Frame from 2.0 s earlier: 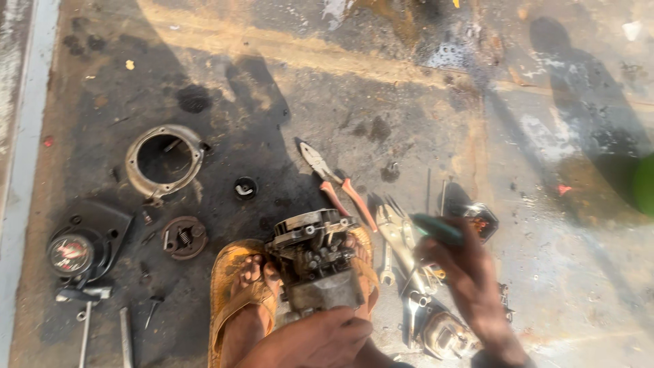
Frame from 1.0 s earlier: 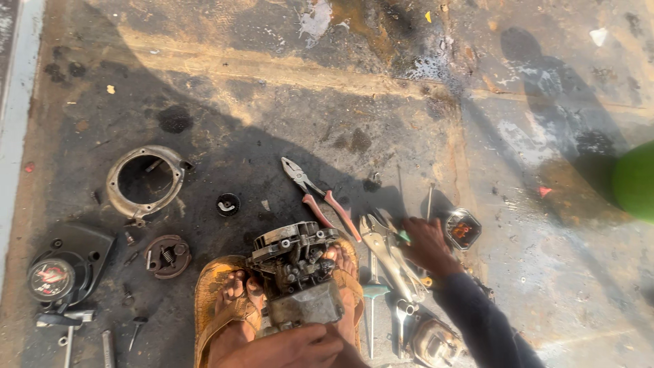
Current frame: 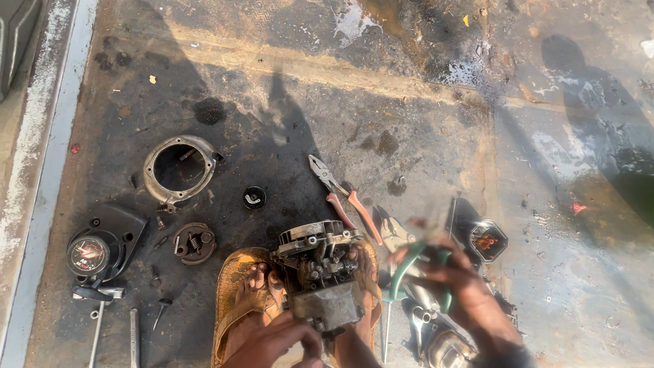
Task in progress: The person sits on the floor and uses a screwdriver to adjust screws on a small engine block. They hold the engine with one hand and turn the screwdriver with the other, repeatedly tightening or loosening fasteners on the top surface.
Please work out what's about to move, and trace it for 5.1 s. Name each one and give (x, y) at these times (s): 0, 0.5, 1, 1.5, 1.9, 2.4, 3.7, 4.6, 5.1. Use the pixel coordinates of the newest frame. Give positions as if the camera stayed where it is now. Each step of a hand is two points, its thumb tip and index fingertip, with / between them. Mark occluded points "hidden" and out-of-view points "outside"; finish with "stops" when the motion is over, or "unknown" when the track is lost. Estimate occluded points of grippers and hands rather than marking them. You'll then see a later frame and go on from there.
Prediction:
green-handled needle-nose pliers: (421, 261) (402, 301) (400, 284) (399, 287) (400, 293) (397, 297) (392, 295) (384, 303) (405, 318)
small thin metal rod: hidden (311, 361) (308, 363) (307, 366) (303, 367) outside (280, 347) hidden hidden
left hand: (323, 363)/(316, 355) (304, 356)/(301, 352) (302, 360)/(299, 354) (303, 362)/(297, 360) (297, 363)/(290, 359) (292, 367)/(288, 361) (268, 345)/(268, 344) (332, 255)/(330, 232) (326, 246)/(319, 224)
right hand: (424, 270)/(413, 235) (410, 310)/(389, 282) (404, 294)/(384, 269) (391, 293)/(376, 283) (392, 294)/(380, 294) (392, 296)/(384, 300) (385, 303)/(368, 283) (374, 311)/(364, 310) (401, 332)/(402, 304)

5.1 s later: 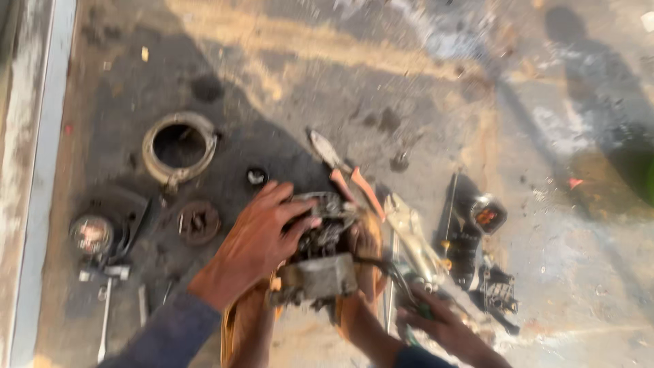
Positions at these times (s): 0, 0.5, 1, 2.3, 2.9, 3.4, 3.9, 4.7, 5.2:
teal T-handle driver: (393, 293) (393, 293) (393, 293) (427, 235) (404, 247) (404, 249) (413, 249) (408, 250) (408, 268)
green-handled needle-nose pliers: (407, 288) (424, 251) (421, 224) (424, 211) stops
small engine block: (322, 250) (326, 251) (326, 251) (332, 250) (346, 250) (343, 249) (349, 249) (344, 243) (338, 247)
left hand: (330, 220)/(322, 198) (276, 204)/(293, 203) (236, 253)/(248, 234) (303, 242)/(305, 236) (348, 288)/(334, 202) (328, 270)/(344, 218) (330, 265)/(343, 228) (347, 284)/(341, 198) (334, 303)/(340, 202)
right hand: (401, 303)/(401, 277) (420, 262)/(416, 244) (421, 233)/(424, 206) (419, 243)/(429, 222) (407, 245)/(408, 217) (406, 229)/(405, 232) (409, 237)/(407, 234) (387, 209)/(391, 231) (350, 270)/(368, 278)

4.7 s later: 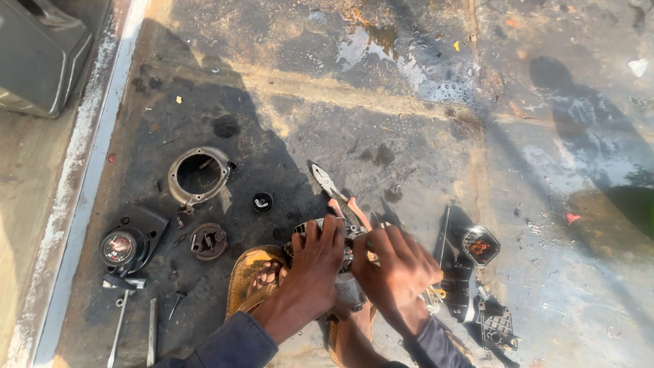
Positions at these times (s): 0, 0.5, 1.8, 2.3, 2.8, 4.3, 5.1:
teal T-handle driver: (373, 260) (375, 276) (376, 269) (352, 279) (373, 267) (368, 274) (365, 269)
small engine block: (337, 266) (331, 269) (328, 273) stops
left hand: (340, 306)/(336, 225) (326, 324)/(334, 228) (359, 286)/(367, 285) (359, 291)/(367, 286) stops
right hand: (371, 232)/(374, 252) (335, 286)/(351, 294) (366, 317)/(364, 301) (328, 312)/(344, 288) (349, 308)/(361, 293) (356, 309)/(370, 287) (336, 296)/(369, 273)

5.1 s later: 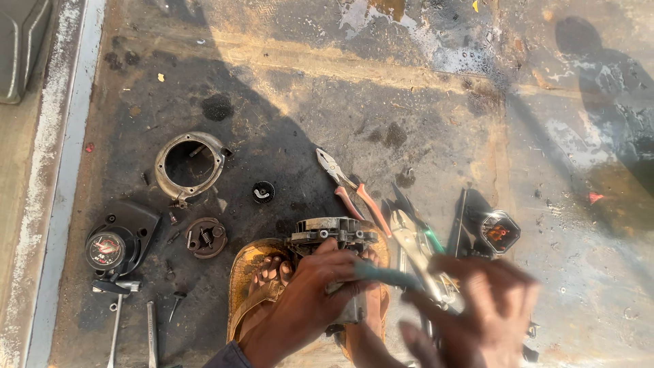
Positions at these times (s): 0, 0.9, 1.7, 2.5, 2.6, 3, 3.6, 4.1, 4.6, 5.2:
teal T-handle driver: (386, 275) (395, 279) (401, 277) (385, 286) (398, 274) (395, 274) (398, 283) (395, 274) (398, 272) (400, 278)
right hand: (353, 309)/(390, 279) (401, 288)/(412, 268) (371, 334)/(383, 303) (378, 311)/(385, 290) (381, 322)/(389, 312) (385, 312)/(396, 309) (378, 297)/(414, 264) (376, 312)/(377, 300) (386, 307)/(397, 291) (354, 317)/(366, 294)

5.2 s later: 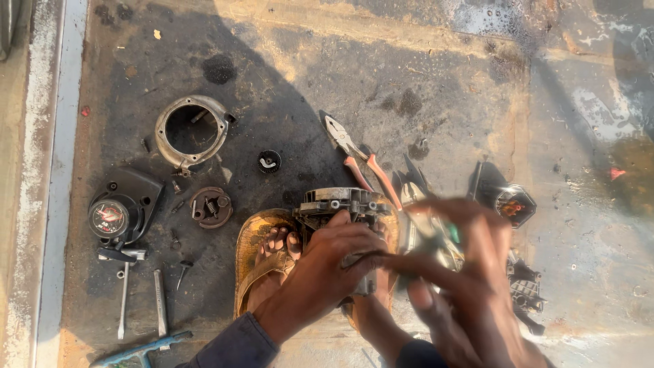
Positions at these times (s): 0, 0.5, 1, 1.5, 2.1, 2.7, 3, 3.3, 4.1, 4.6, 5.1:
teal T-handle driver: (419, 250) (406, 243) (416, 258) (400, 271) (499, 269) (523, 223) (456, 263) (463, 257) (431, 229) (426, 181) (418, 181)
left hand: (383, 266)/(388, 260) (376, 262)/(383, 253) (381, 266)/(387, 258) (354, 246)/(356, 250) (369, 255)/(377, 253) (351, 238)/(347, 228) (320, 222)/(321, 231) (298, 212)/(311, 240) (313, 218)/(306, 264) (314, 218)/(304, 258) (300, 206)/(300, 243)
right hand: (368, 289)/(380, 266) (382, 288)/(403, 253) (387, 267)/(412, 228) (412, 293)/(403, 263) (480, 278)/(499, 249) (501, 242)/(504, 218) (400, 259)/(400, 242) (403, 256)/(402, 252) (417, 238)/(413, 216) (425, 187)/(431, 167) (417, 189)/(423, 170)

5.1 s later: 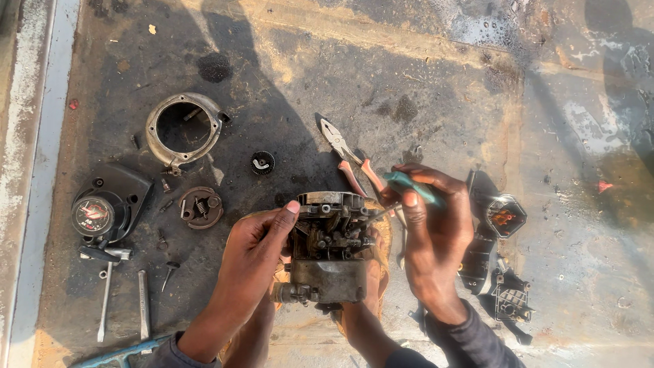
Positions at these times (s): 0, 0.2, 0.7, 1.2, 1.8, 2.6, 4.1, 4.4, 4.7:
teal T-handle driver: (412, 188) (424, 187) (423, 177) (376, 213) (404, 207) (402, 201) (429, 220) (390, 236) (396, 221)
left hand: (292, 209)/(291, 247) (291, 211)/(289, 250) (287, 216)/(294, 252) (333, 174)/(331, 198) (358, 184)/(348, 197) (353, 181)/(343, 195) (390, 237)/(383, 221) (370, 243)/(377, 229) (370, 234)/(385, 219)
right hand: (411, 196)/(417, 177) (423, 194)/(430, 176) (419, 188)/(431, 171) (382, 221)/(389, 197) (394, 185)/(398, 192) (378, 189)/(384, 190) (431, 266)/(425, 253) (436, 240)/(433, 233) (406, 251)/(412, 205)

